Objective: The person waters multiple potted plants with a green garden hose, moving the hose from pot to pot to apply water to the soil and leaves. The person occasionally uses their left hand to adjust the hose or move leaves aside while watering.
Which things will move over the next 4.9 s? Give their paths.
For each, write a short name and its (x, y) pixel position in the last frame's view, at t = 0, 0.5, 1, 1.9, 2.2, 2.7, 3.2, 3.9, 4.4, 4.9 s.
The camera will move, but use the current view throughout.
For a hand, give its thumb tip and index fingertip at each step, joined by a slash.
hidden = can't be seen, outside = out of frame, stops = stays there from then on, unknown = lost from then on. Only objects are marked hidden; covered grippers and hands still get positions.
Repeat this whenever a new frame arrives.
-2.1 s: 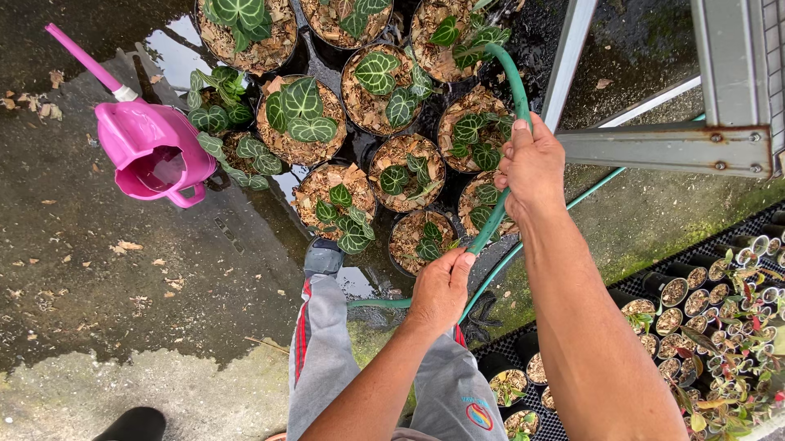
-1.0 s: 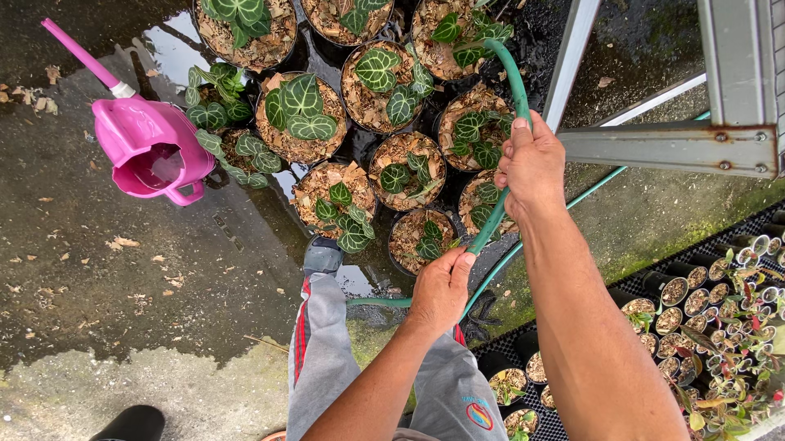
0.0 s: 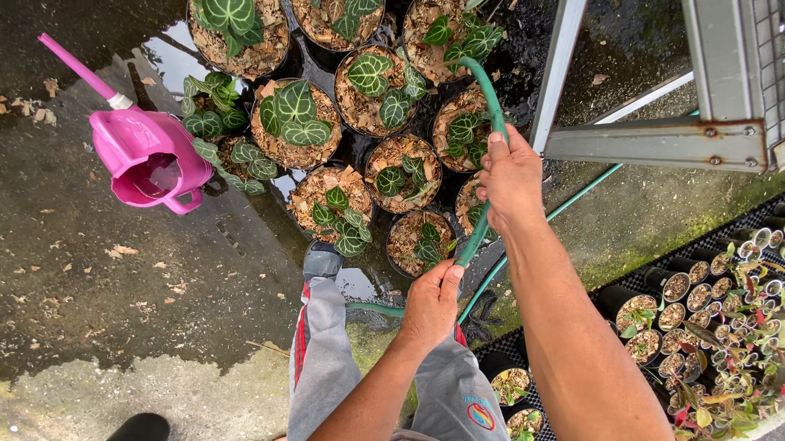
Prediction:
green garden hose: (480, 229) (463, 231) (452, 258) (462, 299) (466, 305) (470, 305) (474, 307) (494, 306) (503, 313) (511, 319)
left hand: (459, 268)/(465, 267) (441, 268)/(447, 268) (431, 287)/(438, 284) (437, 322)/(444, 321) (442, 327)/(447, 325) (447, 331)/(451, 331) (449, 329)/(451, 328) (470, 325)/(468, 324) (479, 332)/(475, 334) (485, 340)/(483, 336)
right hand: (493, 134)/(484, 125) (484, 143)/(479, 126) (481, 180)/(488, 152) (501, 221)/(502, 196) (503, 226)/(503, 201) (502, 230)/(501, 205) (513, 231)/(515, 205) (545, 234)/(546, 206) (552, 246)/(556, 219) (562, 255)/(562, 229)

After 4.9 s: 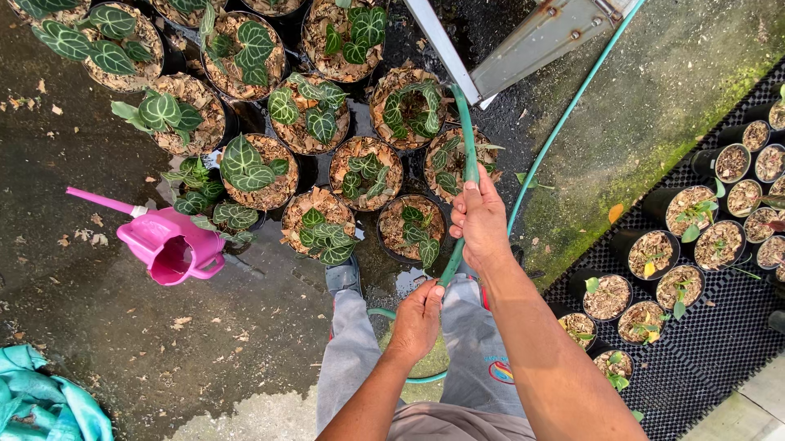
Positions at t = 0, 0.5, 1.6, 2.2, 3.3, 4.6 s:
green garden hose: (454, 261) (466, 274) (488, 287) (482, 302) (507, 285) (478, 279)
left hand: (441, 288)/(446, 286) (449, 303)/(454, 300) (461, 185)/(473, 182) (478, 204)/(486, 211) (459, 356)/(470, 337) (406, 357)/(424, 338)
right hand: (468, 184)/(468, 160) (482, 198)/(481, 176) (488, 336)/(488, 305) (482, 363)/(485, 328) (494, 173)/(486, 173) (484, 174)/(479, 170)

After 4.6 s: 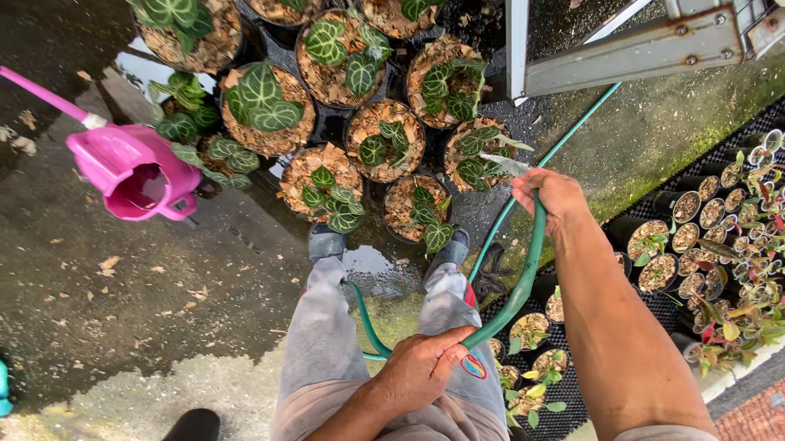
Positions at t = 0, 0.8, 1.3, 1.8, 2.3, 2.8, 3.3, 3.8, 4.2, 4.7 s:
green garden hose: (525, 282) (540, 308) (505, 314) (405, 310) (337, 255) (316, 200) (250, 182) (200, 173) (202, 175) (203, 179)
left hand: (463, 351)/(476, 332) (483, 403)/(489, 376) (441, 426)/(451, 395) (325, 422)/(340, 385) (298, 368)/(312, 334) (308, 314)/(313, 284) (229, 303)/(246, 272) (161, 299)/(187, 265) (168, 296)/(192, 265) (172, 296)/(198, 268)
right hand: (533, 178)/(526, 172) (553, 192)/(549, 186) (524, 190)/(516, 180) (427, 145)/(428, 130) (278, 59)/(265, 40) (205, 13)/(192, 14) (164, 5)/outside (135, 2)/(124, 2) (139, 3)/(129, 7) (143, 16)/(131, 20)

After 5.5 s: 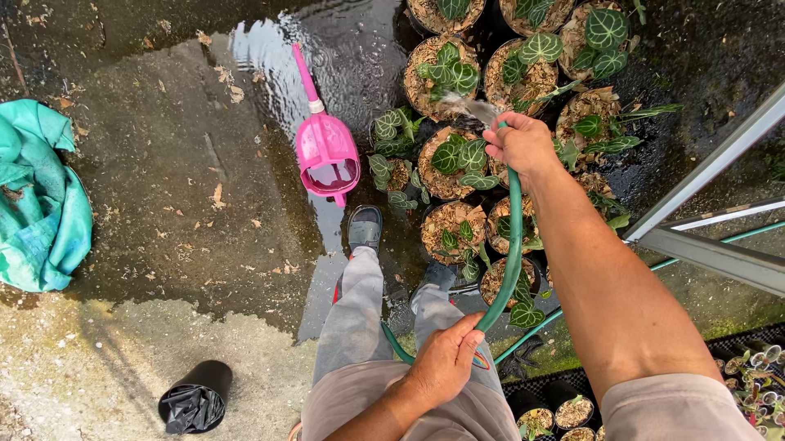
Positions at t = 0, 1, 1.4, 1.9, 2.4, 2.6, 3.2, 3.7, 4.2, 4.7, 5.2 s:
green garden hose: (514, 257) (510, 242) (508, 235) (516, 231) (525, 232) (528, 232) (531, 240) (520, 240) (513, 221) (512, 221) (508, 230)
left hand: (481, 330)/(488, 314) (477, 318)/(486, 301) (476, 312)/(486, 294) (480, 308)/(489, 290) (487, 311)/(496, 292) (490, 311)/(499, 292) (491, 319)/(499, 300) (505, 301)/(499, 252) (508, 273)/(501, 227) (507, 278)/(501, 233) (505, 284)/(495, 242)
right hand: (500, 128)/(490, 126) (492, 104)/(481, 101) (491, 96)/(481, 92) (501, 91)/(488, 87) (515, 91)/(502, 88) (516, 93)/(504, 92) (523, 105)/(513, 102) (519, 110)/(509, 108) (516, 111)/(509, 107) (510, 115)/(503, 115) (501, 124)/(494, 123)

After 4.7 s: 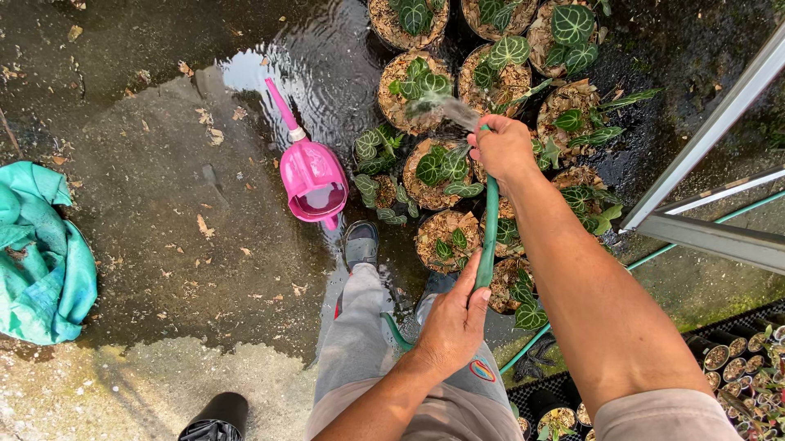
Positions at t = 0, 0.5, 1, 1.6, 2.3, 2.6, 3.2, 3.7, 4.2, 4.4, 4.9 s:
green garden hose: (491, 233) (488, 242) (479, 254) (519, 276) (508, 301) (505, 313) (503, 325) (510, 329) (535, 327) (545, 326) (578, 308)
left hand: (487, 293)/(478, 247) (487, 299)/(474, 257) (483, 317)/(468, 273) (545, 353)/(519, 308) (528, 381)/(505, 334) (524, 396)/(503, 347) (522, 408)/(501, 358) (523, 408)/(504, 358) (547, 406)/(531, 357) (556, 402)/(540, 353) (596, 382)/(576, 334)
right hand: (478, 127)/(472, 127) (471, 136)/(464, 136) (452, 155)/(447, 154) (464, 180)/(457, 182) (461, 198)/(456, 199) (458, 214)/(453, 213) (461, 232)/(456, 229) (477, 231)/(471, 230) (513, 227)/(508, 224) (525, 223)/(519, 219) (550, 192)/(542, 196)

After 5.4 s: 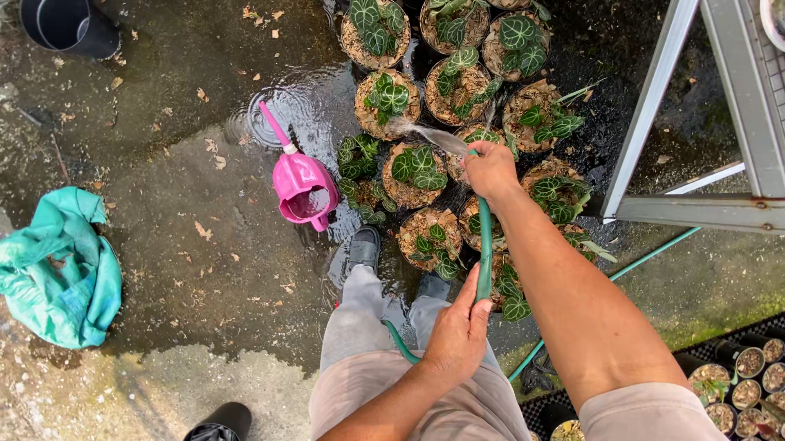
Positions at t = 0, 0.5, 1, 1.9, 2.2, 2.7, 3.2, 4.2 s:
green garden hose: (486, 247) (460, 235) (455, 223) (448, 201) (444, 196) (435, 185) (426, 185) (439, 195)
left hand: (487, 304)/(474, 264) (447, 284)/(443, 248) (439, 270)/(437, 234) (433, 250)/(430, 213) (428, 243)/(425, 205) (419, 232)/(416, 197) (413, 229)/(409, 195) (420, 238)/(419, 201)
right hand: (466, 156)/(463, 153) (452, 150)/(447, 151) (455, 135)/(451, 133) (445, 107)/(442, 105) (441, 102)/(437, 99) (430, 95)/(425, 96) (417, 94)/(413, 96) (437, 111)/(432, 112)

